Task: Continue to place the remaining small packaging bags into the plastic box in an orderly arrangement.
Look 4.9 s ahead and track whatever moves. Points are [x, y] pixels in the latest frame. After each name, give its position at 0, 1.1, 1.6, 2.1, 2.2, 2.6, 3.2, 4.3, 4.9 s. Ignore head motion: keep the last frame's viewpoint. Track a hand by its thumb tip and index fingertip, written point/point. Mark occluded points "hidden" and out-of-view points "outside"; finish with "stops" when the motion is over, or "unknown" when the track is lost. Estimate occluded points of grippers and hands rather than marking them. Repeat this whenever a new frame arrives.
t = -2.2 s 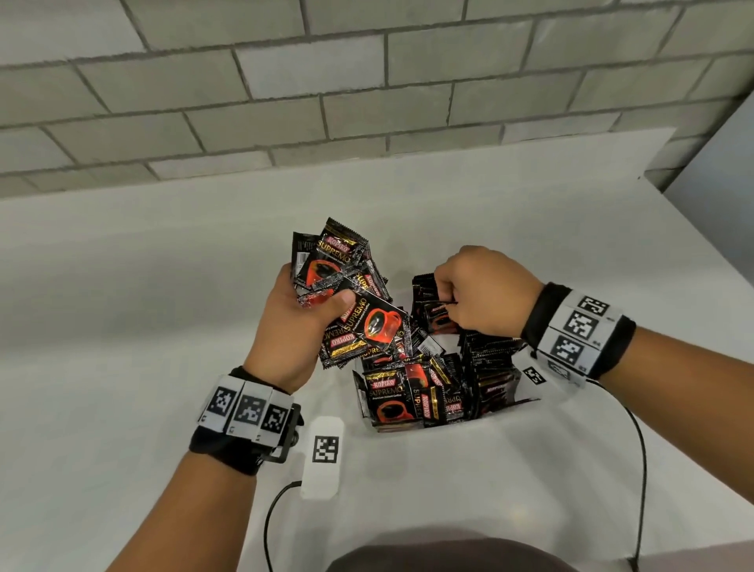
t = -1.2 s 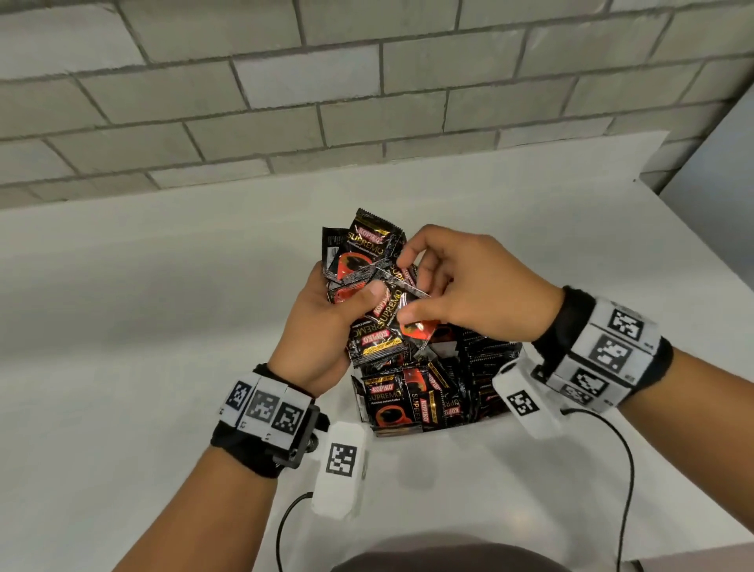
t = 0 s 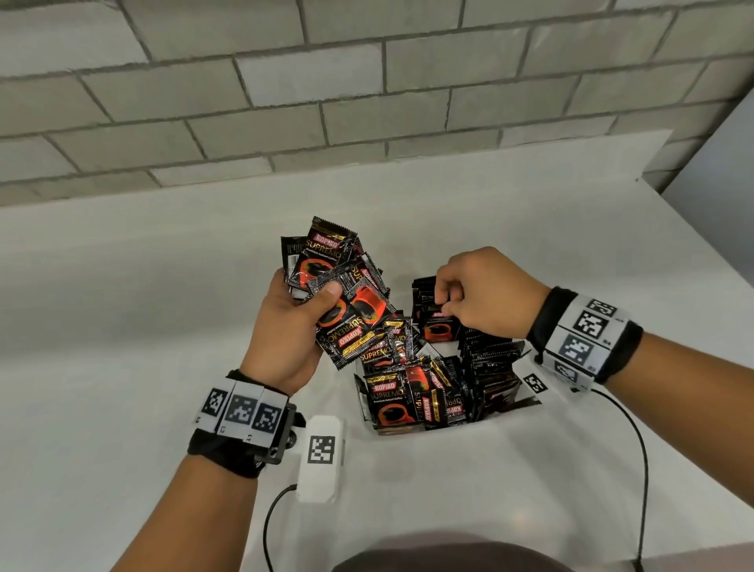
bunch of black and red coffee sachets: [335, 281] [355, 272] [355, 277] [364, 285] [364, 286] [343, 282] [330, 283] [357, 282] [340, 284]
black and red coffee sachet: [364, 300] [388, 285] [408, 292] [405, 295] [408, 295] [432, 278] [442, 325] [441, 337] [441, 337]
black and red coffee sachet: hidden hidden hidden hidden hidden [370, 300] [357, 302] [386, 302] [432, 287]
left hand: [334, 288]/[326, 264] [357, 280]/[348, 263] [363, 296]/[355, 272] [367, 297]/[368, 281] [370, 299]/[370, 282] [350, 297]/[342, 270] [333, 296]/[328, 271] [360, 296]/[353, 269] [343, 299]/[336, 270]
right hand: [446, 307]/[439, 305] [387, 291]/[416, 293] [433, 291]/[425, 276] [430, 292]/[426, 290] [431, 289]/[427, 289] [450, 261]/[440, 258] [444, 308]/[441, 310] [413, 285]/[438, 296] [452, 280]/[437, 273]

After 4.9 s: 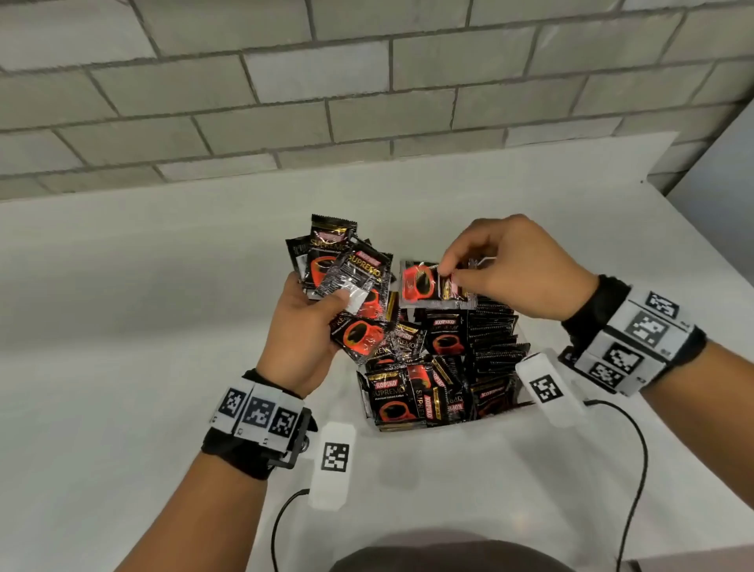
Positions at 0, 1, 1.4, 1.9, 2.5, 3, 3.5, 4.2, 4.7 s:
bunch of black and red coffee sachets: [344, 281] [338, 281] [342, 283] [394, 296] [406, 321] [399, 313] [340, 300] [355, 304] [404, 315]
black and red coffee sachet: [436, 284] [441, 333] [444, 337] hidden hidden hidden hidden hidden hidden
black and red coffee sachet: [360, 271] [354, 270] [359, 267] [424, 277] [418, 288] [420, 312] [444, 333] [448, 343] hidden
black and red coffee sachet: hidden hidden hidden hidden hidden [388, 289] [326, 279] [342, 283] [408, 282]
left hand: [347, 296]/[340, 266] [338, 295]/[331, 265] [341, 296]/[335, 269] [397, 297]/[388, 271] [395, 304]/[395, 290] [400, 299]/[381, 276] [330, 292]/[324, 272] [348, 294]/[341, 276] [412, 312]/[394, 280]
right hand: [456, 278]/[442, 271] [431, 316]/[432, 313] [445, 310]/[438, 315] [411, 285]/[416, 252] [453, 277]/[451, 278] [436, 290]/[442, 274] [454, 315]/[448, 316] [446, 329]/[450, 316] [418, 280]/[427, 257]

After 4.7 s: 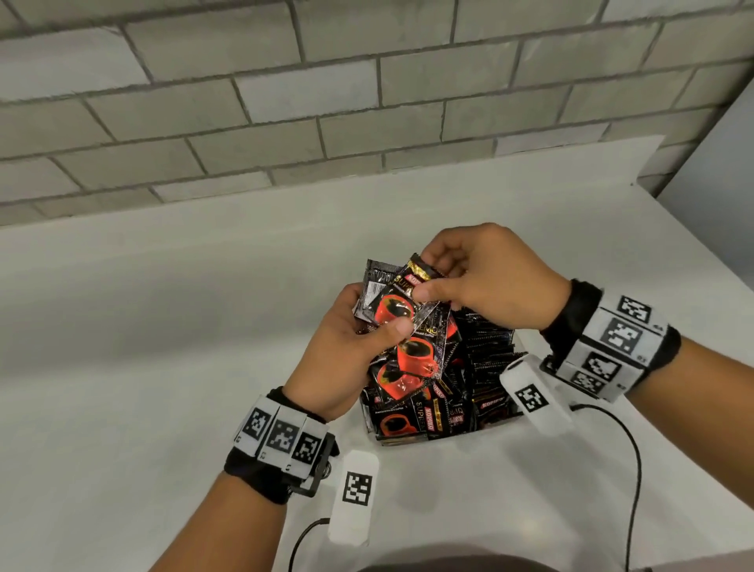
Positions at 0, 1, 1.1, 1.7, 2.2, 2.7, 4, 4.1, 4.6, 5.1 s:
bunch of black and red coffee sachets: [401, 328] [367, 317] [350, 315] [336, 317] [339, 317] [335, 317] [374, 324] [374, 329] [384, 327] [327, 318]
black and red coffee sachet: [403, 295] [416, 309] [423, 298] [440, 346] [444, 348] [441, 353] [441, 353] [441, 353] hidden hidden
black and red coffee sachet: hidden [380, 315] [368, 310] [359, 308] [362, 308] [358, 309] [430, 300] [434, 281] [417, 314] [436, 342]
black and red coffee sachet: hidden hidden hidden hidden hidden hidden [378, 324] [378, 328] [378, 305] [331, 316]
left hand: [408, 325]/[390, 293] [369, 313]/[354, 288] [350, 309]/[333, 286] [327, 314]/[313, 292] [330, 312]/[317, 290] [326, 312]/[314, 288] [369, 319]/[361, 291] [368, 321]/[360, 295] [383, 323]/[368, 292] [323, 314]/[311, 287]
right hand: [413, 293]/[421, 270] [416, 288]/[418, 285] [423, 279]/[425, 275] [453, 337]/[448, 344] [455, 321]/[447, 324] [483, 429]/[451, 391] [446, 303]/[443, 282] [452, 279]/[451, 268] [452, 301]/[438, 280] [441, 326]/[438, 315]

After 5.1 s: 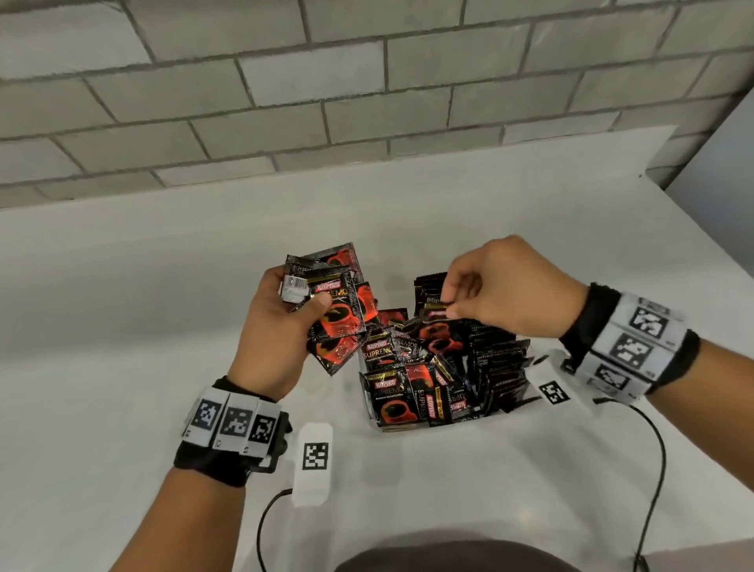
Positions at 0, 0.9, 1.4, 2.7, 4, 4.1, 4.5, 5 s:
bunch of black and red coffee sachets: [330, 304] [340, 311] [355, 308] [502, 245] [499, 267] [495, 267] [489, 269] [493, 249]
few black and red coffee sachets: hidden hidden hidden hidden [422, 366] [417, 366] [412, 362] [391, 300]
black and red coffee sachet: [335, 302] [345, 310] [360, 305] [502, 236] [496, 260] [493, 260] [486, 259] [495, 239]
left hand: [326, 300]/[314, 273] [334, 305]/[324, 278] [348, 299]/[340, 273] [426, 371]/[469, 362] [402, 390]/[428, 378] [394, 390]/[415, 375] [396, 354]/[410, 343] [377, 298]/[376, 290]
right hand: [445, 314]/[442, 303] [459, 319]/[431, 322] [438, 331]/[425, 289] [498, 249]/[502, 219] [492, 271]/[493, 244] [489, 272]/[492, 246] [482, 273]/[483, 244] [484, 253]/[490, 223]

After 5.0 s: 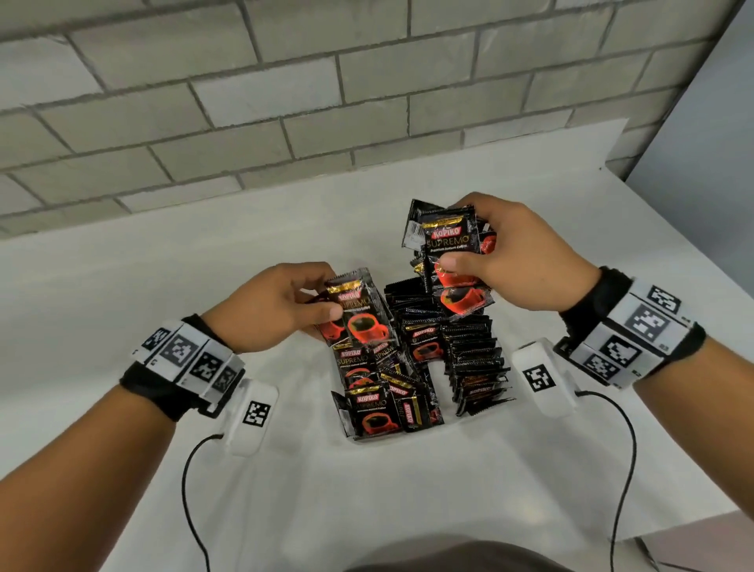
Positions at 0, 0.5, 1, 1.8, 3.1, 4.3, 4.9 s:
bunch of black and red coffee sachets: [450, 254] [381, 282] [362, 303] [313, 302] [312, 315] [307, 318] [308, 323]
black and red coffee sachet: [451, 244] [385, 267] [376, 311] [422, 295] [413, 344] [414, 353] hidden
black and red coffee sachet: hidden hidden hidden hidden hidden [427, 307] [410, 331]
black and red coffee sachet: hidden hidden hidden [328, 331] [331, 344] [324, 347] [325, 352]
left hand: [342, 311]/[342, 303] [355, 310]/[376, 272] [352, 288]/[366, 279] [305, 294]/[310, 278] [303, 311]/[310, 294] [297, 314]/[305, 297] [297, 319]/[305, 302]
right hand: [442, 259]/[445, 229] [378, 280]/[376, 249] [366, 303]/[346, 266] [432, 296]/[432, 285] [419, 329]/[438, 322] [453, 286]/[432, 288] [424, 325]/[412, 303]

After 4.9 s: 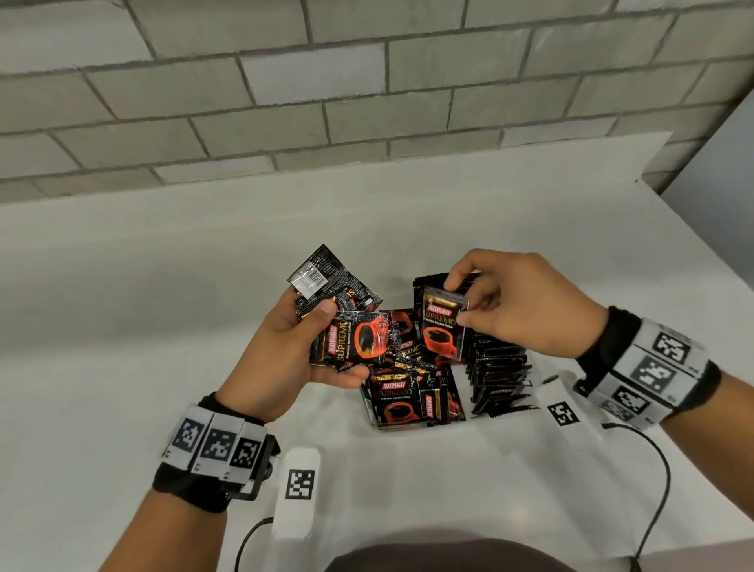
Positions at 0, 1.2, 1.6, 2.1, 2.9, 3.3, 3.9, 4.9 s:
bunch of black and red coffee sachets: [342, 307] [374, 297] [377, 315] [392, 317] [349, 308] [355, 313] [385, 296] [346, 305]
black and red coffee sachet: [356, 337] [401, 326] [447, 300] [417, 309] [447, 346] [451, 359] hidden [456, 371]
black and red coffee sachet: hidden hidden [390, 343] [400, 349] [355, 344] [360, 348] [408, 332] [458, 342]
left hand: [332, 302]/[339, 286] [371, 295]/[378, 281] [375, 308]/[377, 287] [392, 312]/[387, 287] [344, 308]/[344, 285] [350, 312]/[349, 287] [395, 306]/[408, 303] [337, 297]/[347, 288]
right hand: [457, 320]/[448, 296] [420, 328]/[426, 305] [465, 308]/[467, 302] [423, 336]/[440, 325] [448, 327]/[443, 331] [451, 345]/[444, 327] [404, 347]/[420, 306] [450, 329]/[451, 322]

